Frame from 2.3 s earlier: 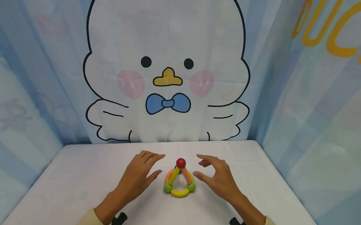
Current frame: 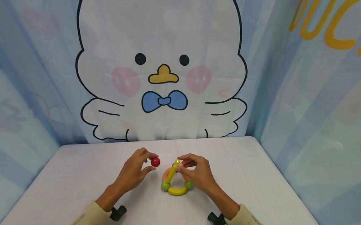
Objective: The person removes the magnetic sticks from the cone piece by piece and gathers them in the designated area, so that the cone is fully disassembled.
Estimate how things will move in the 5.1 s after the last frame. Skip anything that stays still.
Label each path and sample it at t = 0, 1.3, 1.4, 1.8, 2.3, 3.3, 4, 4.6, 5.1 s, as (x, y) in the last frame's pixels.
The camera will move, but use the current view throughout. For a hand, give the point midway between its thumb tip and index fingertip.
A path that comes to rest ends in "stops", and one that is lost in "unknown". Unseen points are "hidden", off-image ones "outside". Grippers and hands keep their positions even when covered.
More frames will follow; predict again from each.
red magnetic ball: (155, 162) (134, 168) stops
straight yellow magnetic stick: (171, 174) (171, 174) (171, 174) (171, 174) (171, 174) (171, 174) (169, 176) (161, 176) (152, 181)
left hand: (158, 162) (137, 169) (137, 169) (137, 169) (140, 163) (177, 166) (174, 167) (161, 170) (149, 178)

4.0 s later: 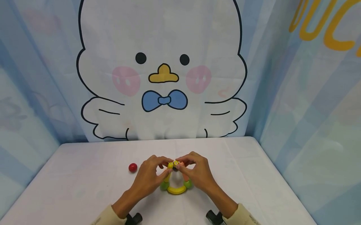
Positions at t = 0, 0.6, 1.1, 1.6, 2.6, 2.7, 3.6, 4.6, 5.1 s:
straight yellow magnetic stick: (169, 174) (161, 174) (152, 179) (149, 186) stops
straight yellow magnetic stick: (176, 163) (176, 163) (176, 163) (176, 163) (176, 163) (176, 163) (176, 163) (177, 173) (177, 177)
left hand: (174, 166) (160, 169) (148, 177) (142, 186) (163, 167) (166, 164) (176, 162) (177, 177) (180, 186)

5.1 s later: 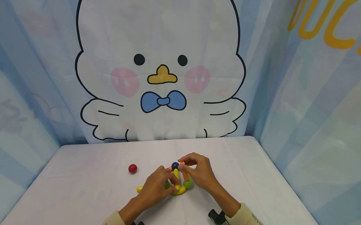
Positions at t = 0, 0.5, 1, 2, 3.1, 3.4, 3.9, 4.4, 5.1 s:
straight yellow magnetic stick: (141, 189) (141, 189) (141, 189) (141, 189) (141, 189) (151, 186) (150, 187) (145, 189) (124, 183)
straight pink magnetic stick: (185, 174) (186, 175) (194, 175) (203, 184) stops
left hand: (179, 186) (180, 186) (180, 186) (180, 187) (154, 186) (154, 188) (155, 189) (149, 190) (128, 183)
right hand: (180, 163) (185, 164) (199, 167) (211, 183) (181, 177) (170, 181) (165, 185) stops

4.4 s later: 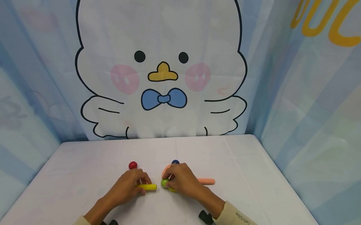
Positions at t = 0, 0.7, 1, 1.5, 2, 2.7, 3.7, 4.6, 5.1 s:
straight yellow magnetic stick: (146, 187) (126, 180) (122, 179) stops
straight yellow magnetic stick: (177, 177) (177, 177) (177, 177) (177, 177) (177, 177) (177, 177) (170, 174) (165, 168) (161, 171)
left hand: (149, 188) (128, 181) (125, 179) (125, 179) (132, 175) (169, 179) (170, 177) (164, 170) (159, 174)
right hand: (165, 182) (166, 182) (166, 182) (166, 182) (167, 177) (177, 160) stops

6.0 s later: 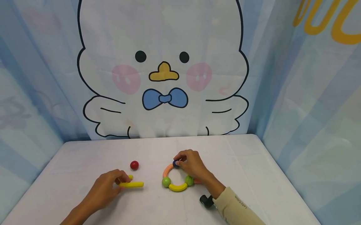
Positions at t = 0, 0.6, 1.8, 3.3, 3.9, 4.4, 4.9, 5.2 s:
straight yellow magnetic stick: (131, 184) (121, 189) hidden (118, 190) stops
straight pink magnetic stick: (198, 181) (198, 181) (198, 181) (202, 183) (203, 183) (216, 180) (228, 177) (229, 177)
left hand: (128, 185) (118, 189) (145, 184) (191, 180) stops
right hand: (176, 160) (176, 161) (183, 162) (202, 182) (202, 182) (215, 178) (227, 176) (223, 173)

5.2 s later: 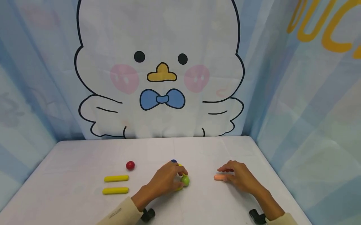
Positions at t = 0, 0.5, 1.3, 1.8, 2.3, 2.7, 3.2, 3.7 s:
green magnetic ball: (185, 181) (185, 181) (185, 181) (185, 181) (186, 178) (186, 177) (187, 178) (191, 175)
curved yellow magnetic stick: (178, 189) (178, 189) (176, 189) (177, 189) (178, 191) (179, 190) (182, 192) (190, 191)
left hand: (186, 180) (169, 178) (170, 184) (170, 185) (170, 183) (170, 184) (168, 183) (162, 180)
right hand: (219, 173) (205, 172) (178, 186) (176, 190) (177, 189) (182, 175) (183, 178) (187, 175)

